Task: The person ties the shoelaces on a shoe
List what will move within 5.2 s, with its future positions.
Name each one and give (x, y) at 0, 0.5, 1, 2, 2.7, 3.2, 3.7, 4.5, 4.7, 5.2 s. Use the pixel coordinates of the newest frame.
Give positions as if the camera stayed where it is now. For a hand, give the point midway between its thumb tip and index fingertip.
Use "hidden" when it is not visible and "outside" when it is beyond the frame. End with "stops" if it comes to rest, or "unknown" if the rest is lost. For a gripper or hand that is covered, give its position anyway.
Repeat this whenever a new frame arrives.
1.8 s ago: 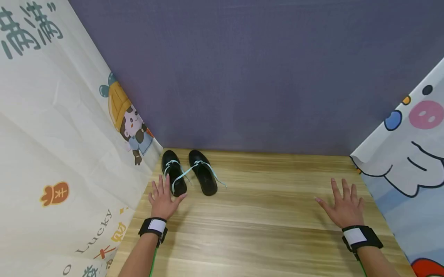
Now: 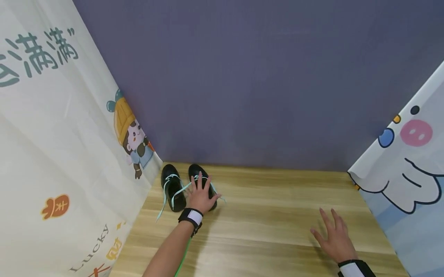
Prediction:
black leather shoe: (201, 182) (202, 183) (207, 188) (236, 215) (251, 233) (251, 237) stops
light blue shoelace: (197, 178) (198, 178) (204, 182) (234, 206) (250, 224) stops
left hand: (216, 186) (217, 189) (221, 196) (252, 231) (270, 257) (254, 225) (251, 229) (244, 233) (238, 232) (226, 227)
right hand: (320, 221) (325, 227) (323, 225) (314, 220) (306, 222) (281, 220) (266, 230) (268, 239) (273, 234) (284, 234)

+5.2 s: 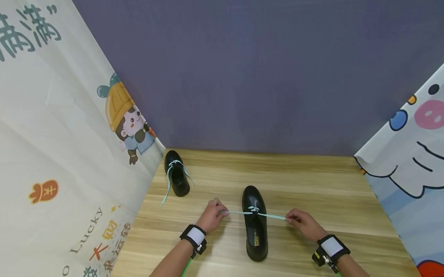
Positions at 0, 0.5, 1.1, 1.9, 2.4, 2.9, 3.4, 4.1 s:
left hand: (230, 215) (233, 204) (246, 200) (255, 204) stops
right hand: (289, 221) (286, 209) (271, 202) (260, 202) (261, 201) (257, 208) (257, 211) (257, 215)

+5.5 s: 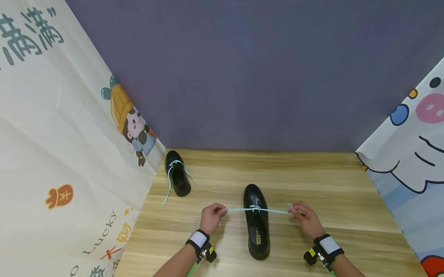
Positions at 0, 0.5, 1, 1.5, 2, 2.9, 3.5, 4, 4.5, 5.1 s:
left hand: (228, 211) (226, 212) (232, 213) (250, 212) (249, 219) (244, 215) (244, 211) (242, 208) (241, 211) (239, 214)
right hand: (294, 213) (294, 212) (291, 207) (266, 210) (265, 218) (277, 219) (271, 223) (276, 221) (274, 219) (278, 221)

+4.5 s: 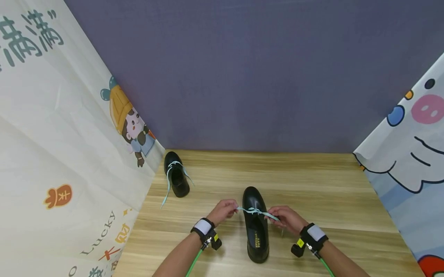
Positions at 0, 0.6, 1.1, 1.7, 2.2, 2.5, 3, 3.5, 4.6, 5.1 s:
left hand: (239, 211) (238, 214) (238, 213) (243, 207) (243, 210) (241, 205) (251, 200) (254, 201) stops
right hand: (272, 218) (276, 221) (277, 219) (270, 209) (270, 209) (270, 208) (262, 200) (263, 200) (262, 201) (259, 198)

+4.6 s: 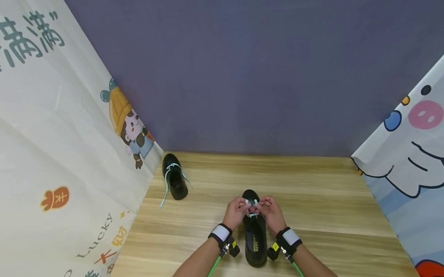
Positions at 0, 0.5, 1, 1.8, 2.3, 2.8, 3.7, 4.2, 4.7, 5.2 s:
right hand: (260, 204) (257, 201) (256, 202) (253, 207) (254, 208) (254, 206) (256, 209) (258, 210) (254, 213) (258, 212)

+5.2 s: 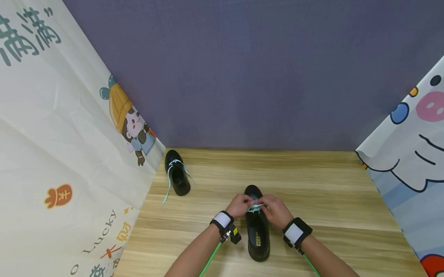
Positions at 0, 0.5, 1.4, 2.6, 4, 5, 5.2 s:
left hand: (257, 205) (256, 205) (256, 204) (253, 206) (246, 202) (247, 216) (246, 210)
right hand: (260, 208) (260, 205) (257, 208) (260, 210) (272, 205) (268, 221) (270, 217)

